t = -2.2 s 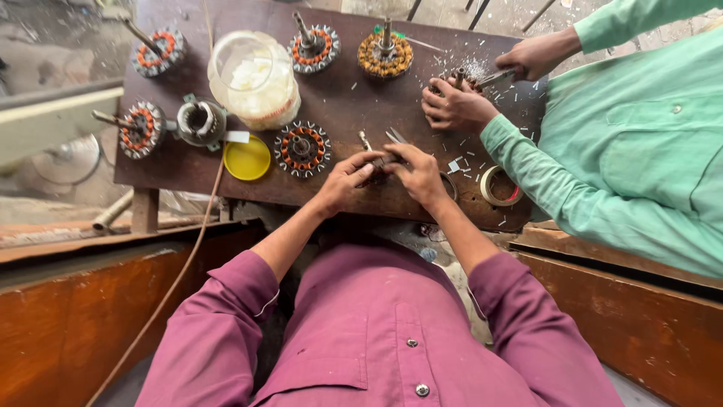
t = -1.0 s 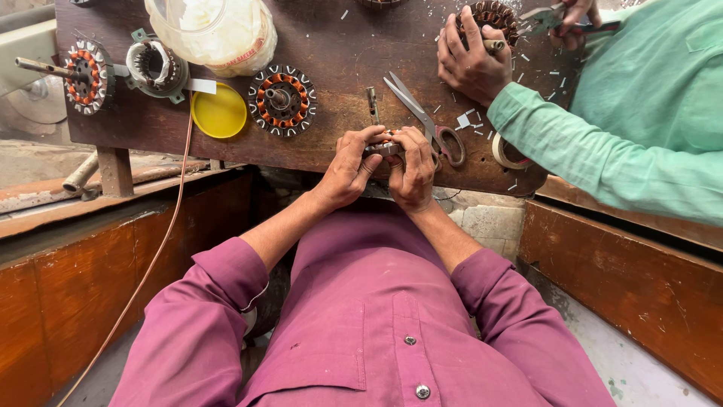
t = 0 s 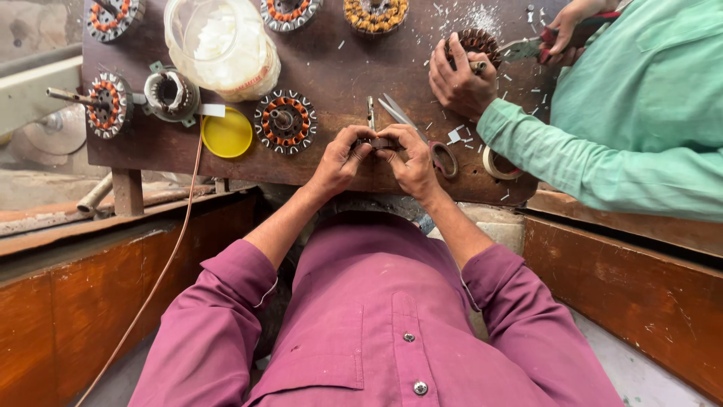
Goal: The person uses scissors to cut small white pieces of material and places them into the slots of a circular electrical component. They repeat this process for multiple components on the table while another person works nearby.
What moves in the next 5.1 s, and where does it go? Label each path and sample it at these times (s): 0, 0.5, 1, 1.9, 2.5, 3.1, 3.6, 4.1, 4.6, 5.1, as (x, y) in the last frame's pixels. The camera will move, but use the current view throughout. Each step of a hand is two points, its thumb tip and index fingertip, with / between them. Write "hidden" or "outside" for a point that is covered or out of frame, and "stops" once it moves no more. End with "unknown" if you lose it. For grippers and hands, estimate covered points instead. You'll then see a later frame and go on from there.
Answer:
dark copper-wound stator with white slot liners: (378, 145) (376, 155) (362, 137) (344, 145) stops
scissors with reddish handles: (409, 125) (409, 125) (409, 125) (409, 125) (424, 157) (434, 146) (440, 195) (428, 182) (430, 152) (442, 143)
small white insulation piece: hidden hidden hidden hidden outside (388, 115) (408, 131) (406, 145) (398, 144) (380, 160)
left hand: (368, 146)/(373, 133) (368, 163)/(376, 146) (340, 128)/(345, 119) (223, 36)/(220, 23) outside (383, 116)/(389, 112) (405, 135)/(409, 129) (402, 144)/(407, 141) (394, 146)/(397, 144) (371, 159)/(378, 162)
right hand: (381, 151)/(381, 135) (384, 160)/(391, 139) (449, 134)/(460, 130) (438, 131)/(441, 127) (426, 155)/(436, 143) (425, 165)/(447, 130) (402, 218)/(422, 165) (408, 213)/(419, 155) (417, 184)/(437, 144) (383, 179)/(383, 162)

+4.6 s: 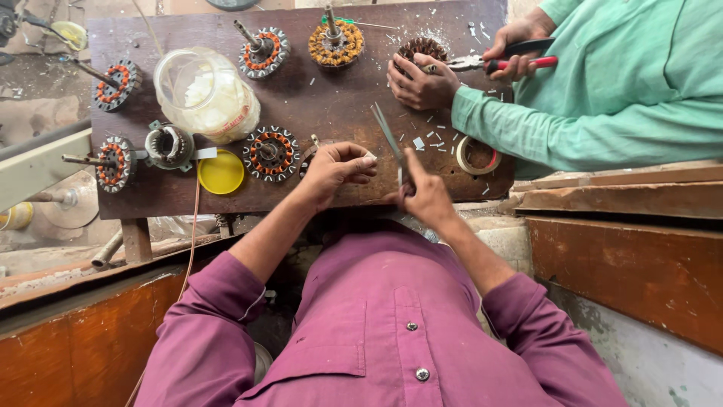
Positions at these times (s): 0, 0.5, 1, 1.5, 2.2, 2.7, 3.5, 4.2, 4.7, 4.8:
dark copper-wound stator with white slot liners: (310, 163) (310, 163) (310, 163) (310, 163) (345, 158) (342, 156) (362, 167) (363, 176) (359, 168) (361, 159)
small white insulation piece: (371, 157) (356, 174) (340, 170) (343, 161) (356, 146) (344, 141) hidden hidden hidden hidden
left hand: (367, 159)/(371, 158) (350, 176)/(357, 177) (338, 172)/(341, 174) (338, 165)/(339, 157) (334, 141)/(340, 136) (335, 143)/(345, 133) (360, 169)/(364, 149) (367, 183)/(359, 153) (360, 172)/(359, 160) (356, 163)/(358, 154)
right hand: (397, 192)/(409, 153) (360, 190)/(357, 174) (342, 191)/(335, 179) (348, 162)/(348, 159) (358, 153)/(360, 147) (346, 145)/(347, 141) (380, 167)/(372, 145) (379, 180)/(376, 161) (373, 172)/(369, 155) (371, 165)/(366, 150)

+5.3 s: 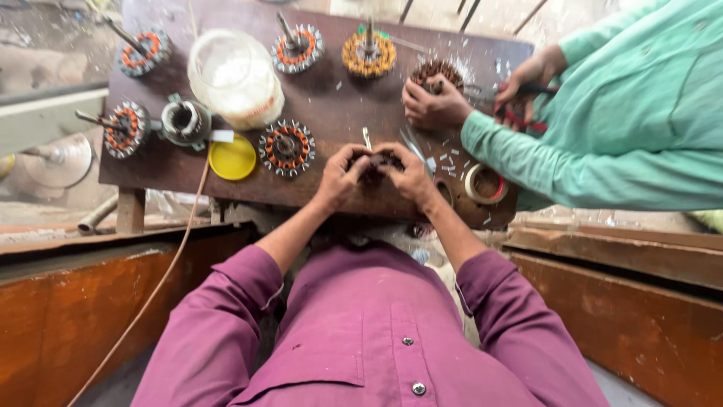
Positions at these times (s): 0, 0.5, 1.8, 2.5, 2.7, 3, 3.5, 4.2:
dark copper-wound stator with white slot liners: (375, 166) (383, 170) (355, 153) (355, 153) (355, 153) (355, 153) (330, 122) (309, 93)
left hand: (368, 159)/(371, 151) (380, 176)/(384, 164) (312, 298)/(292, 288) outside outside outside (324, 370)/(317, 372) (310, 371)/(305, 373)
right hand: (377, 168)/(374, 151) (397, 151)/(392, 128) (402, 181)/(408, 161) (367, 265)/(357, 256) (351, 316)/(344, 305) (353, 208)/(354, 188) (305, 105)/(319, 100) (336, 132)/(338, 116)

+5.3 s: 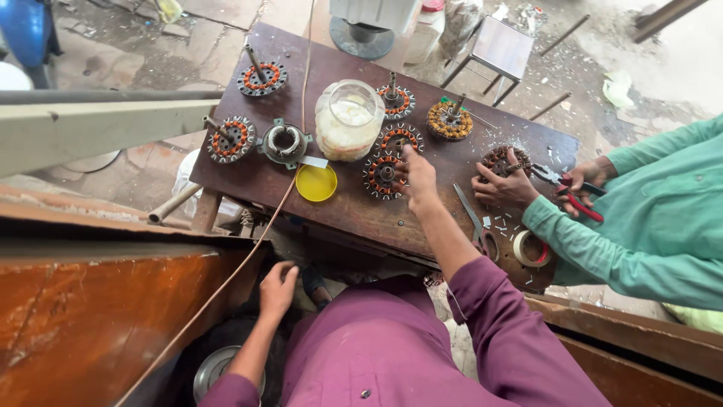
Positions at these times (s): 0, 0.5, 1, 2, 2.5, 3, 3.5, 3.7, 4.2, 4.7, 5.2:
dark copper-wound stator with white slot liners: (399, 142) (397, 142) (384, 136) (330, 88) stops
orange-wound stator with white slot liners: (385, 176) (385, 176) (379, 174) (329, 120) stops
clear plastic jar of white pieces: (348, 120) (348, 120) (311, 148) (373, 194) (375, 145) stops
yellow-wound stator: (450, 121) (450, 121) (450, 121) (450, 121) (450, 121) (450, 121) (450, 121) (450, 121) (440, 122) (428, 171) (424, 171)
left hand: (298, 264)/(294, 258) (351, 190)/(343, 165) (314, 181)/(307, 182) (373, 218)/(365, 216) (381, 162)/(374, 155) (353, 214)/(344, 194) (409, 228)/(405, 223) (413, 230)/(407, 222) (416, 234)/(408, 228) (413, 231)/(408, 231) (410, 231)/(405, 230)
right hand: (404, 144)/(399, 152) (391, 125)/(380, 138) (373, 128)/(373, 140) (458, 153)/(451, 148) (471, 254)/(464, 252) (473, 249)/(467, 247) (444, 232)/(445, 226) (431, 198)/(435, 192) (444, 90)/(452, 85) (441, 162)/(445, 154) (524, 172)/(530, 181)

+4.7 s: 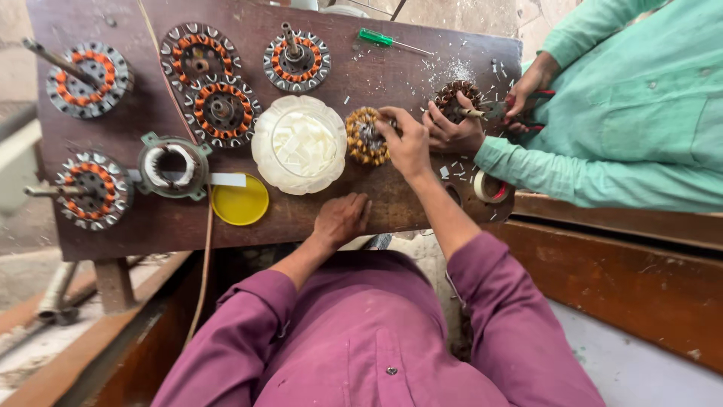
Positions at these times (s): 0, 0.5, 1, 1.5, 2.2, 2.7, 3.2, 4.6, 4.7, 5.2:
yellow-wound stator: (368, 136) (366, 142) (366, 142) (366, 142) (366, 142) (366, 142) (375, 142) (376, 185) stops
brown stator with cut windings: (459, 102) (457, 101) (448, 105) (474, 128) (452, 119) (450, 105) stops
left hand: (370, 203)/(364, 204) (366, 201)/(360, 202) (364, 202)/(360, 200) (364, 204)/(361, 199) (361, 202)/(360, 197) (364, 190)/(371, 172) (367, 158)/(374, 143) (381, 154)/(386, 157) (382, 154)/(388, 159) (389, 153)/(392, 160)
right hand: (381, 119)/(383, 106) (472, 100)/(478, 105) (487, 101)/(477, 105) (522, 133)/(504, 128) (480, 104)/(477, 109) (471, 151)/(471, 141) (427, 206)/(437, 183) (385, 173)/(395, 162) (385, 172)/(395, 163) (389, 181)/(403, 161)

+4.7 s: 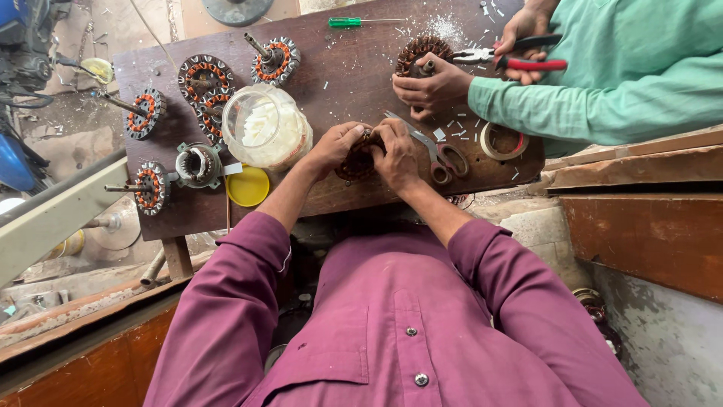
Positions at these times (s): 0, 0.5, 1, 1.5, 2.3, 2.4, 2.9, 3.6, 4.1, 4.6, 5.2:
yellow-wound stator: (359, 154) (365, 152) (377, 147) (354, 103) (351, 106) (351, 106) hidden hidden hidden hidden hidden
left hand: (365, 125)/(378, 130) (370, 122)/(381, 130) (384, 148)/(383, 142) (336, 215)/(318, 190) (409, 368)/(410, 364) (418, 377)/(417, 371) outside outside outside outside outside
right hand: (370, 141)/(374, 129) (372, 148)/(382, 126) (366, 113)/(370, 117) (353, 94)/(354, 83) (411, 329)/(367, 299) (420, 345)/(376, 319) (448, 270)/(432, 255) outside outside outside outside

